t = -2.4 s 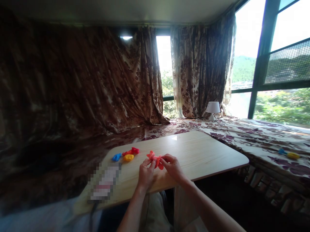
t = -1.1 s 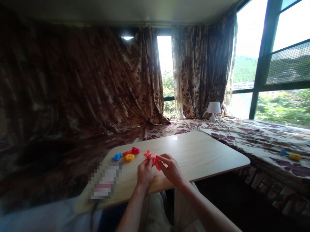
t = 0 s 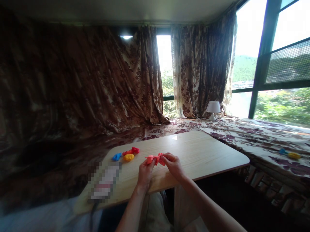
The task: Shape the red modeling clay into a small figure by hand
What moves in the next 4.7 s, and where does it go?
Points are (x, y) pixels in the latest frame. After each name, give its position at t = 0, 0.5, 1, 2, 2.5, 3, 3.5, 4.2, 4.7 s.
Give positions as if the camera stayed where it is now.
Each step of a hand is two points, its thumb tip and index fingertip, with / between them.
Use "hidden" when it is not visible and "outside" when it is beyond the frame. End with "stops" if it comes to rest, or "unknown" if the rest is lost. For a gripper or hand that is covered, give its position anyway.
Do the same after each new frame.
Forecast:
left hand: (156, 158)/(157, 157) (159, 160)/(152, 149) (159, 159)/(161, 157) (157, 158)/(158, 157) stops
right hand: (161, 156)/(158, 159) (165, 153)/(163, 153) (162, 156)/(160, 156) (160, 158)/(157, 158) (161, 157)/(162, 153) (163, 157)/(160, 154) (163, 157)/(160, 156) (161, 157)/(159, 155) (161, 159)/(157, 156)

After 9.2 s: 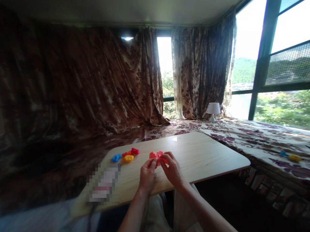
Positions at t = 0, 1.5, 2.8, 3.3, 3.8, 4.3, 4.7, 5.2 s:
left hand: (157, 160)/(158, 159) (160, 161)/(159, 151) (161, 165)/(160, 152) (163, 166)/(161, 154) (160, 161)/(159, 153) stops
right hand: (161, 160)/(159, 159) (162, 157)/(162, 157) (165, 156)/(162, 155) (164, 157)/(162, 157) (163, 159)/(159, 157) (161, 160)/(160, 158) (164, 158)/(161, 158) (166, 155)/(163, 157)

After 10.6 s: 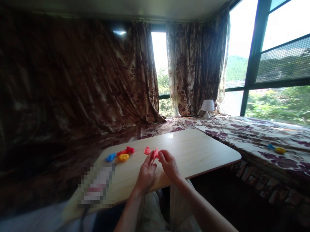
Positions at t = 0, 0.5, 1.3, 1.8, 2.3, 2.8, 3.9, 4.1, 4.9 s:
right hand: (159, 153)/(157, 155) (158, 155)/(157, 155) (160, 152)/(157, 160) (157, 155)/(155, 158) (160, 153)/(157, 159) (158, 153)/(157, 161) (157, 155)/(156, 159) (158, 153)/(157, 158) (157, 155)/(156, 162)

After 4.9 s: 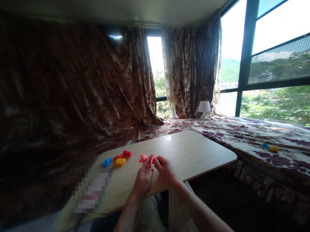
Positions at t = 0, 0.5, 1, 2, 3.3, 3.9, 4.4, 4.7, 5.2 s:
red modeling clay figure: (149, 160) (149, 161) (149, 161) (147, 160) (152, 155) (154, 156) (153, 156) (155, 156) (158, 157)
left hand: (154, 169)/(153, 155) (153, 169)/(152, 155) (154, 170)/(152, 154) (150, 164)/(148, 155) (150, 167)/(147, 153) (156, 161)/(157, 157) (155, 162)/(156, 165) (157, 163)/(157, 163) (158, 164)/(159, 162)
right hand: (154, 159)/(153, 165) (155, 158)/(154, 166) (154, 161)/(153, 166) (153, 161)/(152, 164) (155, 158)/(153, 160) (155, 158)/(153, 162) (161, 154)/(158, 152) (158, 156)/(156, 154) (159, 156)/(158, 159)

